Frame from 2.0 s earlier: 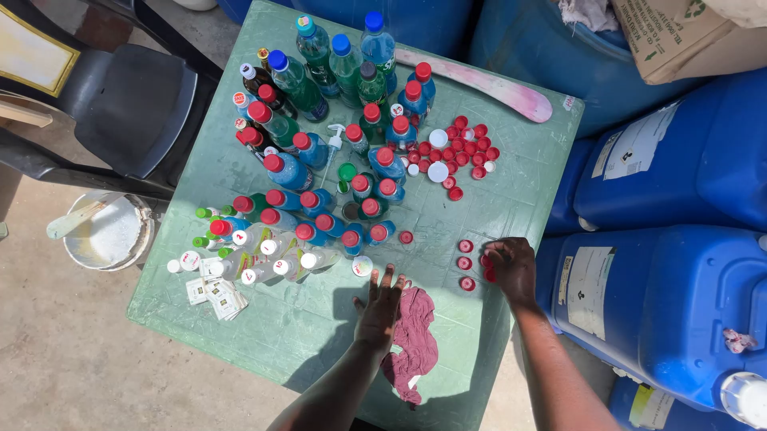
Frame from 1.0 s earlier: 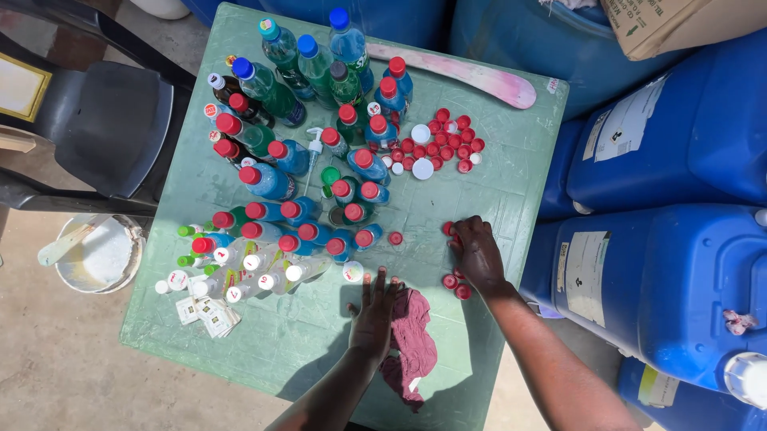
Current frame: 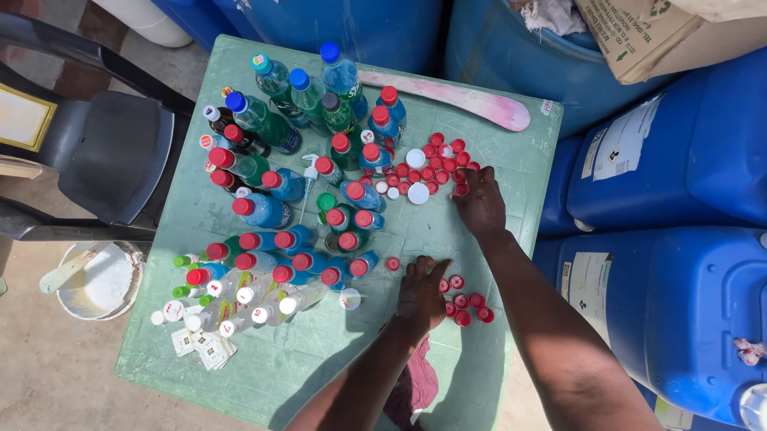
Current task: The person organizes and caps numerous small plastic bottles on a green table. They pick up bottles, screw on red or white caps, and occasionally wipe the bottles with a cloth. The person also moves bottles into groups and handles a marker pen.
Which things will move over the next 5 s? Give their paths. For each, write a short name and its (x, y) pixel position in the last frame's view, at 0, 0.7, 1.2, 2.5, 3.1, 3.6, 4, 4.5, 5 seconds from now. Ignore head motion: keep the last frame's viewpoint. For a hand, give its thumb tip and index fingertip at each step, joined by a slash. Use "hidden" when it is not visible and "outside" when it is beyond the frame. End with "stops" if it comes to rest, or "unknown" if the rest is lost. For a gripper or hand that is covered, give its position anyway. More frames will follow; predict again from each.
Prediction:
large white cap: (418, 193) (448, 242) (472, 283) (452, 280) (452, 280) (452, 280) (452, 280) (452, 280) hidden
large white cap: (416, 158) (416, 158) (416, 158) (416, 158) (416, 158) (416, 158) (416, 158) (429, 172) (474, 252)
bunch of red bottle caps: (437, 165) (437, 165) (437, 165) (437, 165) (437, 165) (437, 165) (437, 165) (444, 179) (485, 280)
left hand: (441, 298)/(449, 264) (423, 224)/(430, 208) (460, 292)/(476, 271) (439, 231)/(446, 194) (447, 245)/(460, 239) (451, 265)/(458, 243) (438, 249)/(447, 222) (441, 214)/(434, 172) (467, 281)/(476, 253)
right hand: (453, 196)/(461, 172) (490, 297)/(482, 275) (492, 301)/(479, 277) (497, 283)/(482, 247) (461, 239)/(462, 221) (472, 253)/(460, 237) (474, 232)/(465, 201) (457, 190)/(444, 165) (500, 292)/(492, 251)

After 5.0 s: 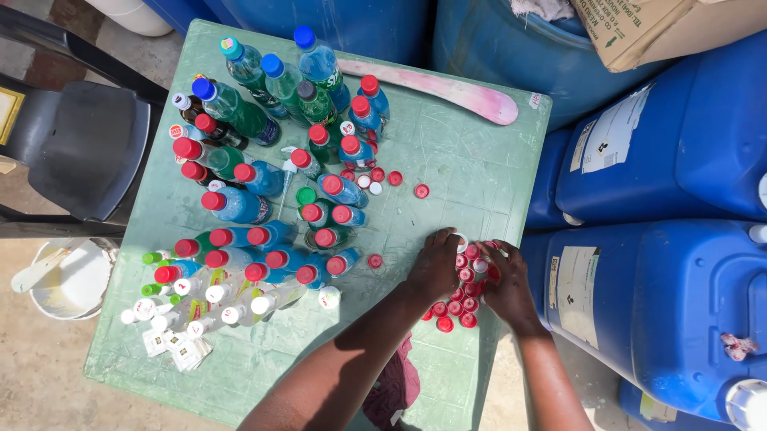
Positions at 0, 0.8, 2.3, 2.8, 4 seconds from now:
large white cap: (460, 243) (441, 261) stops
bunch of red bottle caps: (470, 271) (448, 306) (441, 305) stops
small white cap: hidden hidden (454, 239) (429, 247) (352, 366)
left hand: (453, 273)/(462, 245) (429, 281)/(404, 248) (412, 312)/(401, 274) (405, 290)/(394, 251) (359, 358)/(373, 343)
right hand: (487, 284)/(478, 242) (420, 227)/(410, 190) (473, 251)/(464, 226) (438, 252)/(431, 229) (361, 137)/(334, 129)

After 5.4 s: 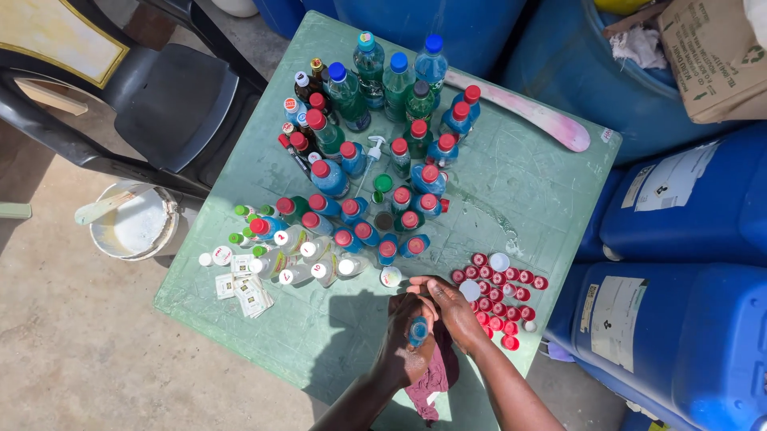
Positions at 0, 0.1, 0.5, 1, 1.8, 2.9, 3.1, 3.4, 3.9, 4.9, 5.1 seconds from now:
maroon cloth: (431, 377) (431, 377) (431, 377) (431, 377) (431, 377) (431, 377) (431, 377) (431, 377) (436, 324) (491, 178) (476, 212)
small blue bottle with white cap: (417, 330) (436, 346) (415, 332) (443, 339) (459, 350) (543, 256) (539, 255) (536, 247) (532, 232) stops
small white cap: (426, 312) (428, 310) (465, 316) (444, 370) (462, 367) (567, 262) (559, 257) (555, 239) (545, 204) stops
left hand: (417, 336)/(426, 330) (442, 334)/(458, 331) (410, 336)/(424, 330) (438, 334)/(441, 331) (445, 350)/(451, 336) (439, 312)/(440, 281) (427, 307)/(440, 283) (423, 301)/(433, 294) (415, 313)/(419, 297) (373, 349)/(389, 336) (373, 348)/(387, 337)
right hand: (432, 280)/(410, 282) (440, 286)/(404, 298) (466, 314)/(455, 295) (457, 353)/(441, 338) (455, 359)/(469, 359) (544, 253)/(548, 248) (531, 263)/(539, 239) (509, 237)/(512, 211) (444, 296)/(442, 298) (482, 212)/(477, 200) (464, 241)/(463, 233)

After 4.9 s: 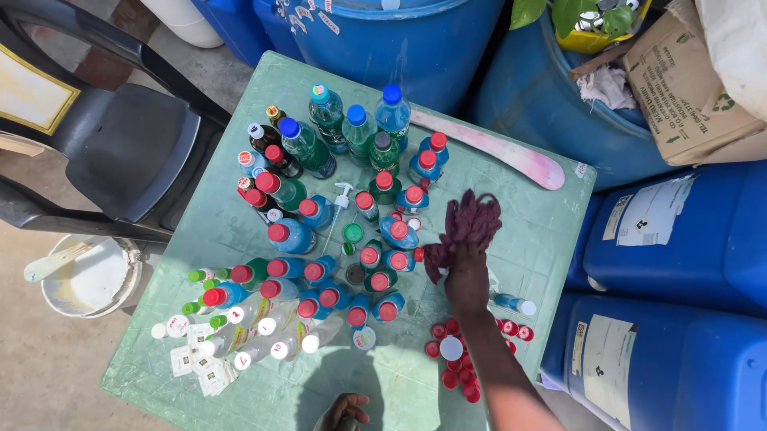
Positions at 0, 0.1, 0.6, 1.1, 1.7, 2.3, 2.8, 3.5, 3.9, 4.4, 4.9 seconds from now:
maroon cloth: (465, 230) (452, 267) (517, 219) (493, 237) (537, 235) stops
small blue bottle with white cap: (514, 304) (514, 304) (514, 304) (514, 304) (514, 304) (479, 307) (538, 312) (504, 316) (504, 316) (467, 314) (544, 304)
large white cap: (451, 348) (451, 348) (451, 348) (451, 348) (452, 376) stops
bunch of red bottle caps: (467, 356) (467, 356) (467, 356) (467, 356) (487, 363) (492, 364) (492, 364) (492, 364) (494, 376) (501, 395) (501, 395)
small white cap: (527, 308) (527, 308) (527, 308) (527, 308) (527, 308) (536, 308) (540, 308) (497, 312) (497, 312) (456, 312) (548, 301)
left hand: (351, 415)/(368, 396) (352, 411)/(366, 395) (364, 394)/(379, 401) (402, 426)/(392, 383) (433, 390)/(429, 353) (448, 306)/(452, 286) (521, 308)/(529, 295) (451, 334)/(470, 292) (441, 348)/(451, 300) (430, 349)/(429, 317) (453, 348)/(462, 323)
right hand: (460, 257)/(454, 244) (442, 289)/(441, 279) (519, 246)/(523, 235) (490, 252)/(489, 245) (496, 199)/(495, 187) (527, 305)/(535, 301) (541, 344)/(544, 312) (510, 395)/(524, 366) (504, 365)/(513, 332) (473, 313)/(464, 303) (534, 308)/(552, 298)

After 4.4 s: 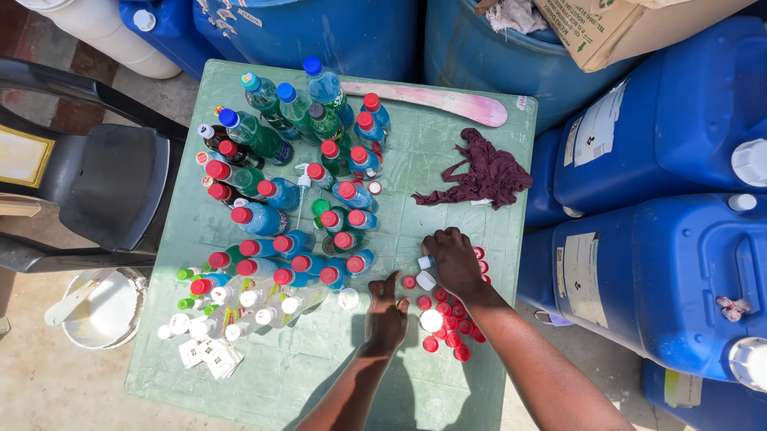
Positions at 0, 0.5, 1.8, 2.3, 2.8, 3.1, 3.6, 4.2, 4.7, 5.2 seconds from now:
small blue bottle with white cap: (429, 260) (489, 230) stops
large white cap: (431, 320) (431, 320) (443, 232) stops
white lid with sticker: (348, 298) (348, 298) (348, 298) (348, 298) (348, 298) (348, 298) (348, 298) (397, 274) (437, 254) (440, 255)
bunch of red bottle caps: (453, 314) (453, 314) (453, 314) (453, 314) (443, 318) (450, 295) stops
small white cap: (424, 262) (497, 229) stops
left hand: (405, 300)/(398, 271) (423, 294)/(427, 268) (415, 297)/(415, 268) (390, 325)/(388, 300) (408, 325)/(409, 281) (419, 325)/(414, 280) (421, 349)/(419, 331) (360, 376)/(373, 366) (398, 298)/(407, 267) (410, 329)/(426, 305)
right hand: (439, 260)/(429, 253) (487, 239)/(499, 224) (440, 243)/(447, 216) (454, 260)/(447, 259) (465, 277)/(448, 257) (492, 310)/(495, 281) (398, 323)/(392, 298) (404, 303)/(387, 288) (441, 262)/(432, 234) (339, 207)/(341, 177)

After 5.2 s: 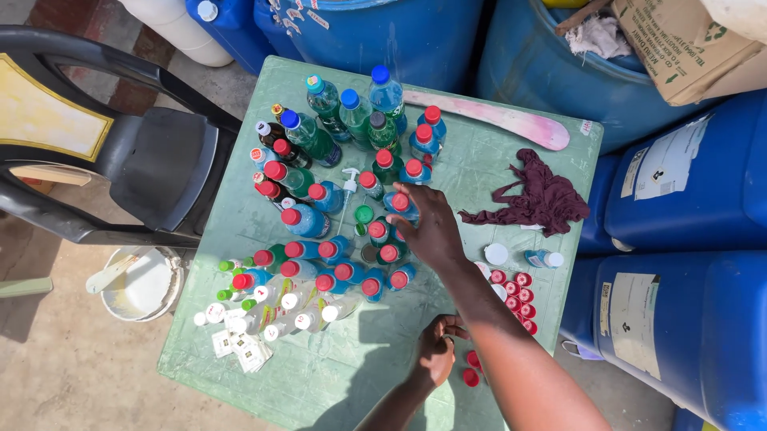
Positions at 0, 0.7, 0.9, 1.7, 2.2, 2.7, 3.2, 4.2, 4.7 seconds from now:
maroon cloth: (539, 199) (539, 199) (539, 199) (485, 159) (435, 269) (438, 388) (441, 415) stops
blue liquid bottle with red cap: (401, 206) (453, 300) (452, 301) (405, 346) (371, 377) (428, 333) (457, 254) (499, 237) (519, 224)
white lid with sticker: (482, 271) (482, 271) (482, 271) (482, 271) (482, 271) (482, 271) (477, 284) stops
left hand: (444, 347)/(462, 325) (458, 336)/(428, 282) (458, 321)/(444, 282) unknown
right hand: (392, 217)/(397, 188) (451, 312)/(459, 288) (452, 325)/(461, 291) (471, 171)/(483, 147) (432, 284)/(436, 261) (424, 407)/(415, 390) (485, 301)/(480, 278) (510, 246)/(516, 218) (538, 221)/(537, 204)

